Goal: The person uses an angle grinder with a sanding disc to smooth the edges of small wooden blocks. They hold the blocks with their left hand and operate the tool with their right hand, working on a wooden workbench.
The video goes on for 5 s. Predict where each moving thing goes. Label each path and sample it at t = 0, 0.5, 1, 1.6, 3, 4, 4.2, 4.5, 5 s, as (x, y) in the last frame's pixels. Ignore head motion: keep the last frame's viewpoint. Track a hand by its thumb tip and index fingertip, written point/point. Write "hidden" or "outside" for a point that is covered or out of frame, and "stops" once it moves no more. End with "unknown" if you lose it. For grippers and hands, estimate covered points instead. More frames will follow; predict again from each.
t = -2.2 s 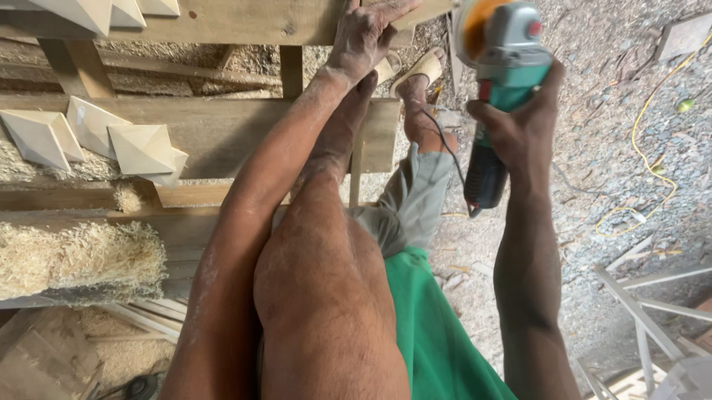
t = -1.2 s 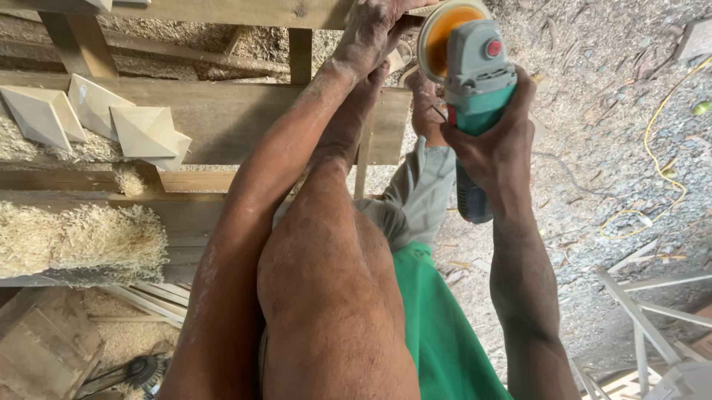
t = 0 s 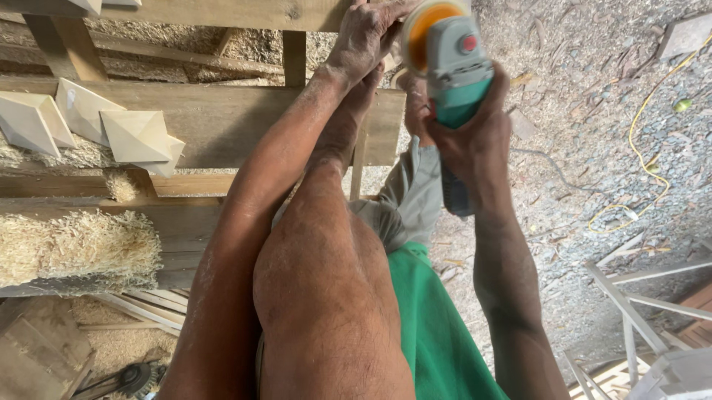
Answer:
teal angle grinder with orange sanding disc: (456, 100) (528, 117) (513, 126) (457, 106) (520, 125) (464, 102) (495, 102) (473, 102) (527, 130)
faceted pale wooden block: hidden (418, 6) hidden hidden (447, 16) (436, 12) (435, 11) (426, 12) (304, 11)
left hand: (409, 26)/(419, 6) (419, 28)/outside unknown
right hand: (427, 113)/(486, 65) (496, 122)/(565, 90) (476, 135)/(542, 101) (429, 122)/(489, 68) (489, 130)/(553, 98) (434, 118)/(493, 67) (461, 113)/(523, 68) (441, 121)/(504, 71) (500, 137)/(560, 104)

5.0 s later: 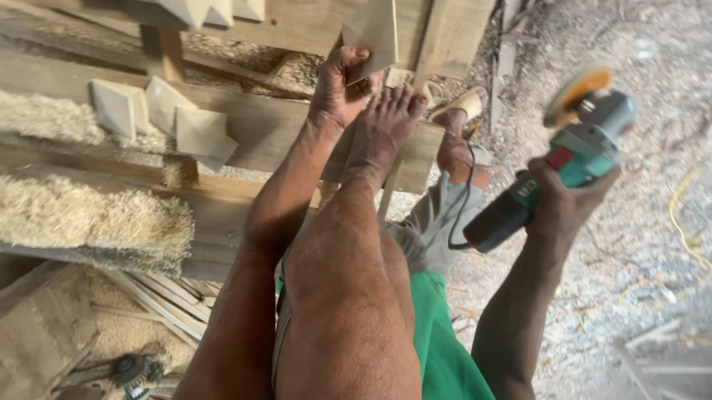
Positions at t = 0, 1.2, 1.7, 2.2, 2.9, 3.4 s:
teal angle grinder with orange sanding disc: (562, 164) (544, 171) (539, 171) (515, 138) (485, 126) (494, 124)
faceted pale wooden block: (372, 39) (421, 16) (460, 19) (475, 47) hidden hidden
left hand: (362, 53)/(370, 40) (408, 31)/(392, 10) (462, 36)/(466, 26) (466, 60)/(476, 37) (461, 55)/(467, 43) (461, 57)/(466, 46)
right hand: (535, 168)/(596, 144) (524, 171)/(568, 157) (522, 170)/(566, 157) (483, 151)/(550, 116) (458, 137)/(518, 95) (463, 132)/(525, 95)

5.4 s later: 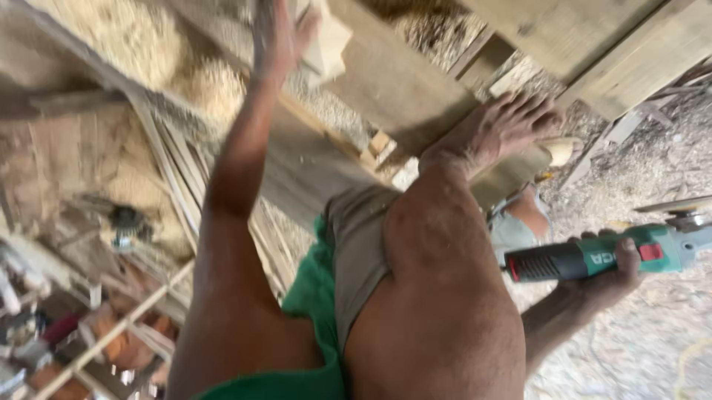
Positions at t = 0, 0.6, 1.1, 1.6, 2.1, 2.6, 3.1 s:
teal angle grinder with orange sanding disc: (629, 249) (589, 246) (596, 202) (608, 204) (613, 208) (619, 221) (623, 227)
faceted pale wooden block: (324, 39) (413, 46) (533, 87) (610, 114) (658, 118) (663, 128) (666, 141)
left hand: (321, 29)/outside (389, 86)/(383, 30) unknown
right hand: (628, 244)/(628, 232) (599, 245)/(592, 229) (585, 199)/(625, 194) (598, 195)/(640, 198) (597, 203)/(636, 209) (606, 213)/(648, 224) (608, 219)/(645, 232)

